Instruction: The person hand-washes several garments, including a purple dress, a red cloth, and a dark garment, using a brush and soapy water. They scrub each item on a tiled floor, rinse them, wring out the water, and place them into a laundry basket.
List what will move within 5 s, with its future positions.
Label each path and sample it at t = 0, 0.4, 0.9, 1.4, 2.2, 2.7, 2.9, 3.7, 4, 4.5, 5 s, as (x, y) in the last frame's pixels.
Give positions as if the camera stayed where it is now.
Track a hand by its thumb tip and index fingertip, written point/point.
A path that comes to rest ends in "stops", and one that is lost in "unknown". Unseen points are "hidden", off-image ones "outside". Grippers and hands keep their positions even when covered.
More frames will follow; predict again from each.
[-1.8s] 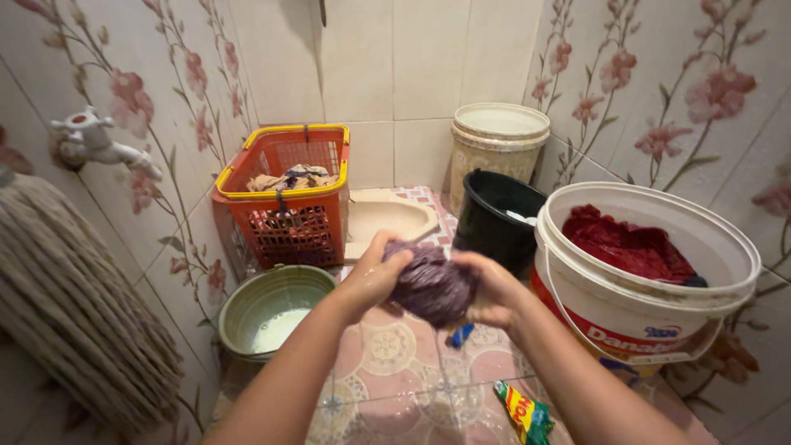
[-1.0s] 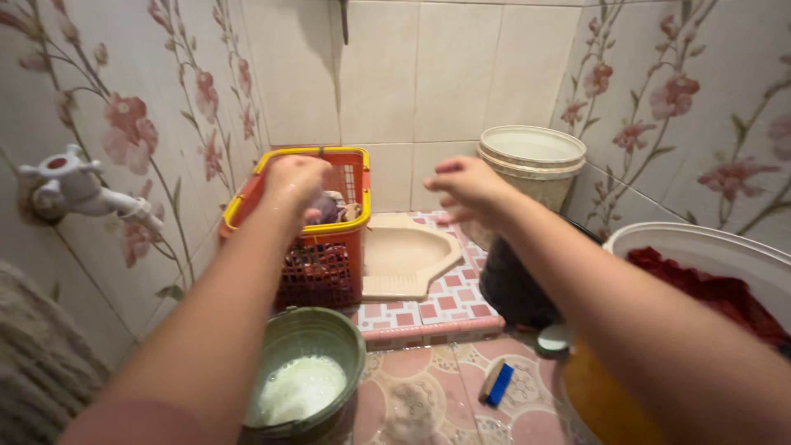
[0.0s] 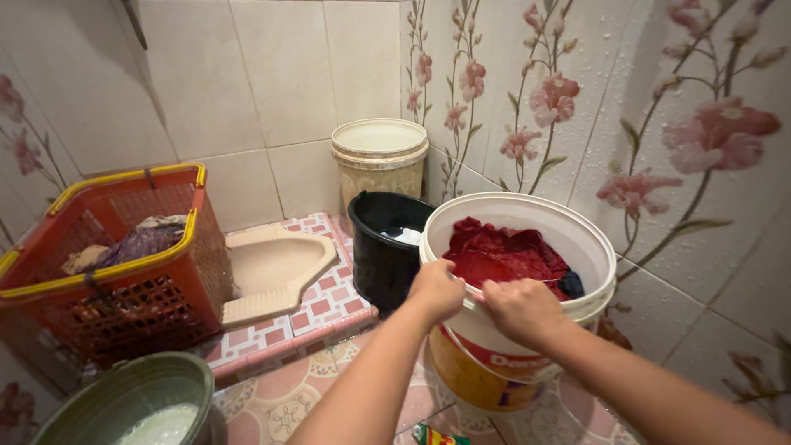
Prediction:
red cloth: (507, 256) (507, 256) (511, 318) (525, 320) (517, 317) (506, 269) (476, 249) (346, 200) (256, 336) (279, 374) (313, 390)
white paint bucket with red and yellow label: (517, 297) (537, 328) (539, 327) (543, 326) (534, 314) (528, 329) stops
left hand: (460, 279)/(449, 264) (457, 276)/(436, 260) (455, 295)/(444, 266) (470, 300)/(451, 259) (478, 295)/(454, 270) (488, 270)/(447, 243) (433, 238)/(420, 226) (236, 73)/(243, 103) (182, 171)/(182, 187) (262, 275)/(269, 285) (437, 255)/(412, 255)
right hand: (479, 300)/(498, 302) (576, 344)/(599, 349) (513, 325)/(518, 279) (502, 278)/(510, 281) (502, 304)/(504, 289) (488, 172)/(485, 160) (456, 159)/(453, 140) (363, 155)/(365, 139) (263, 259)/(269, 229) (307, 289)/(307, 265) (480, 246)/(485, 226)

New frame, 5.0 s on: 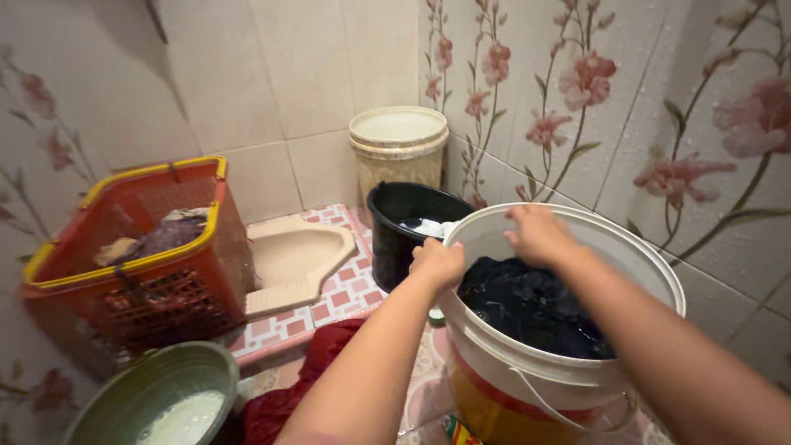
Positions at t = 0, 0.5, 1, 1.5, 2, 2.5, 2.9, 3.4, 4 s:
white paint bucket with red and yellow label: (556, 324) (562, 325) (584, 344) (627, 380) (648, 410) outside outside outside outside
left hand: (458, 244)/(432, 245) (452, 267)/(445, 246) (487, 300)/(469, 273) (559, 319)/(523, 285) (572, 351)/(546, 291) (608, 381)/(582, 317) (625, 358)/(595, 322) (494, 354)/(472, 334) (424, 349)/(427, 339)
right hand: (503, 235)/(507, 214) (588, 236)/(607, 236) (660, 276)/(683, 282) outside (699, 287)/(733, 297) outside outside (521, 380)/(530, 340) (439, 384)/(444, 358)

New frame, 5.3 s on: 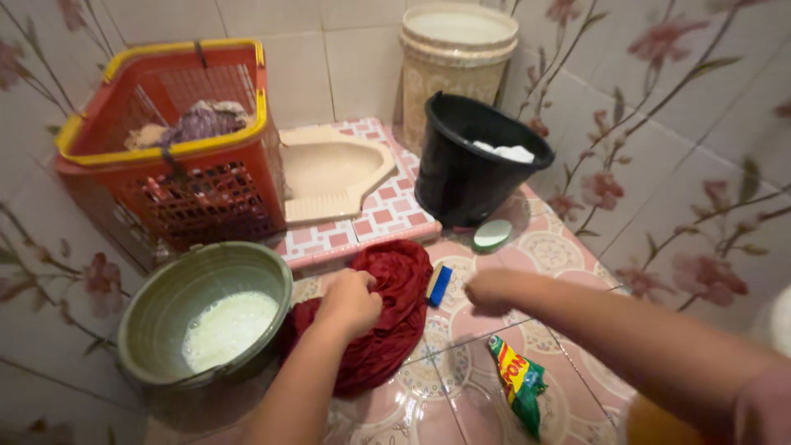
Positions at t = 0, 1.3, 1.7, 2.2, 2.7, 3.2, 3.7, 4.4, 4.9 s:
red cloth: (381, 315) (381, 315) (381, 315) (381, 315) (381, 315) (374, 308) (386, 273) (381, 302) (419, 295)
blue scrub brush: (439, 284) (439, 284) (439, 284) (439, 284) (439, 284) (434, 301) (467, 233) (411, 316) (497, 244)
left hand: (370, 294)/(374, 283) (421, 276)/(424, 271) (424, 267)/(424, 265) (403, 248)/(403, 241) (370, 309)/(352, 281) (366, 312)/(356, 299) (392, 175)/(390, 178) (322, 280)/(316, 278) (344, 257)/(333, 253)
right hand: (482, 315)/(493, 309) (555, 294)/(558, 294) (481, 261)/(481, 252) (489, 244)/(489, 236) (542, 288)/(559, 278) (440, 293)/(431, 275) (460, 239)/(470, 235) (430, 321)/(408, 298) (521, 252)/(514, 237)

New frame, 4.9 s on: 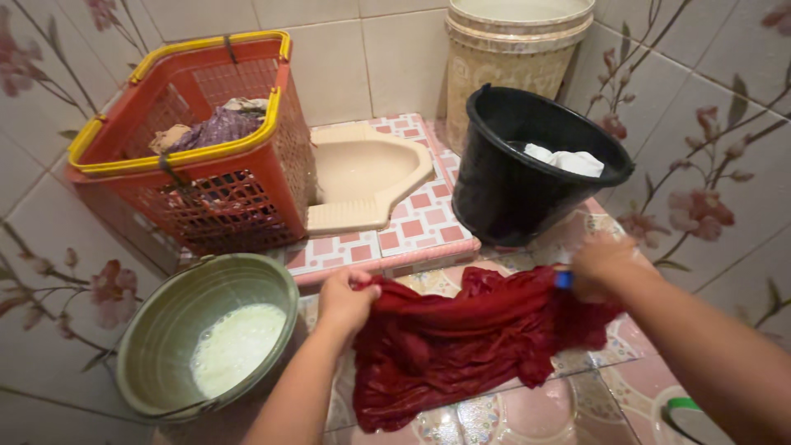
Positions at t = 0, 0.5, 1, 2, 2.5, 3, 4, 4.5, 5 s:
red cloth: (463, 336) (491, 321) (468, 335) (456, 319) (457, 286) (474, 317) (472, 327) (483, 321) (482, 346)
blue scrub brush: (565, 279) (470, 362) (496, 243) (455, 215) (509, 187) (508, 270) (492, 382) (443, 372) (446, 336)
left hand: (379, 287)/(366, 281) (425, 354)/(421, 320) (382, 301)/(379, 290) (377, 290)/(368, 282) (346, 233)/(342, 228) (379, 312)/(383, 307) (390, 384)/(395, 378) (402, 345)/(406, 346) (388, 301)/(394, 304)
right hand: (598, 295)/(590, 272) (489, 383)/(459, 358) (489, 242)/(476, 237) (446, 211)/(434, 205) (499, 187)/(494, 185) (503, 285)/(488, 264) (501, 409)/(465, 392) (449, 394)/(419, 360) (454, 349)/(432, 322)

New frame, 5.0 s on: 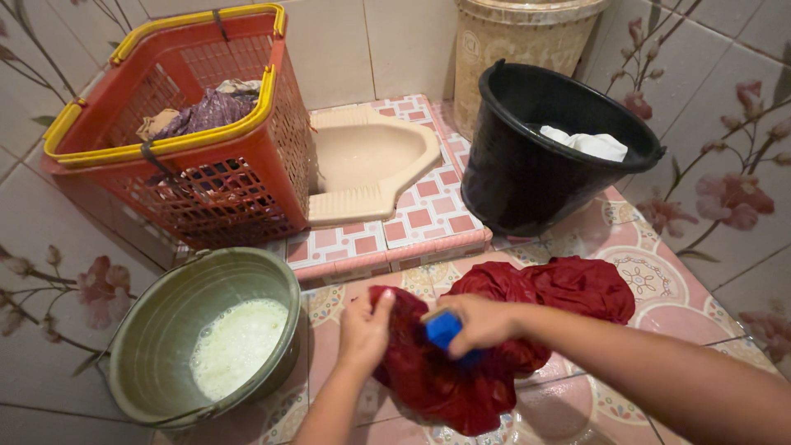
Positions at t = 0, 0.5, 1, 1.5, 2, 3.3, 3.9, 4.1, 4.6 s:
red cloth: (488, 346) (467, 328) (465, 298) (469, 309) (463, 287) (426, 341) stops
blue scrub brush: (450, 334) (504, 312) (601, 275) (570, 292) (547, 286) (266, 288) (242, 334) (235, 347) (401, 340)
small green bucket: (205, 336) (205, 336) (205, 336) (205, 336) (205, 336) (205, 336) (248, 335) (234, 339) (224, 332)
left hand: (389, 296)/(394, 299) (356, 327)/(355, 296) (344, 273)/(350, 272) (378, 323)/(370, 334) (373, 271)/(361, 264) (257, 361)/(280, 371) (244, 403)/(247, 393) (244, 403)/(249, 389) (314, 395)/(292, 402)
right hand: (458, 347)/(434, 318) (524, 336)/(508, 301) (596, 292)/(589, 268) (569, 315)/(579, 275) (559, 306)/(552, 263) (257, 289)/(260, 265) (275, 351)/(281, 338) (230, 345)/(238, 345) (390, 334)/(395, 315)

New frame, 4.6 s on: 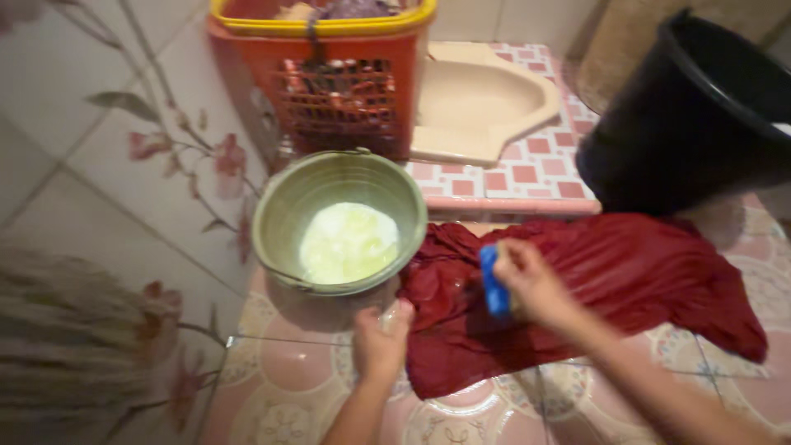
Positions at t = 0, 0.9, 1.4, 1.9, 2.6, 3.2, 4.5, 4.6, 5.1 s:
red cloth: (575, 287) (576, 294) (577, 301) (581, 294) (551, 303) (562, 303) (582, 304) (560, 311) (557, 304)
blue scrub brush: (496, 279) (625, 279) (582, 295) (494, 305) (579, 269) (596, 276) (443, 335) (559, 276) (619, 283)
left hand: (396, 310)/(368, 312) (399, 324)/(399, 329) (402, 316)/(400, 322) (405, 322)/(403, 334) (392, 354)/(400, 357) (390, 341)/(397, 321) (407, 393)/(383, 390) (398, 393)/(375, 390) (416, 371)/(408, 359)
right hand: (490, 271)/(491, 255) (592, 299)/(581, 272) (572, 309)/(565, 286) (534, 305)/(518, 308) (557, 277)/(540, 252) (599, 285)/(583, 260) (464, 331)/(454, 330) (538, 285)/(526, 280) (609, 287)/(595, 272)

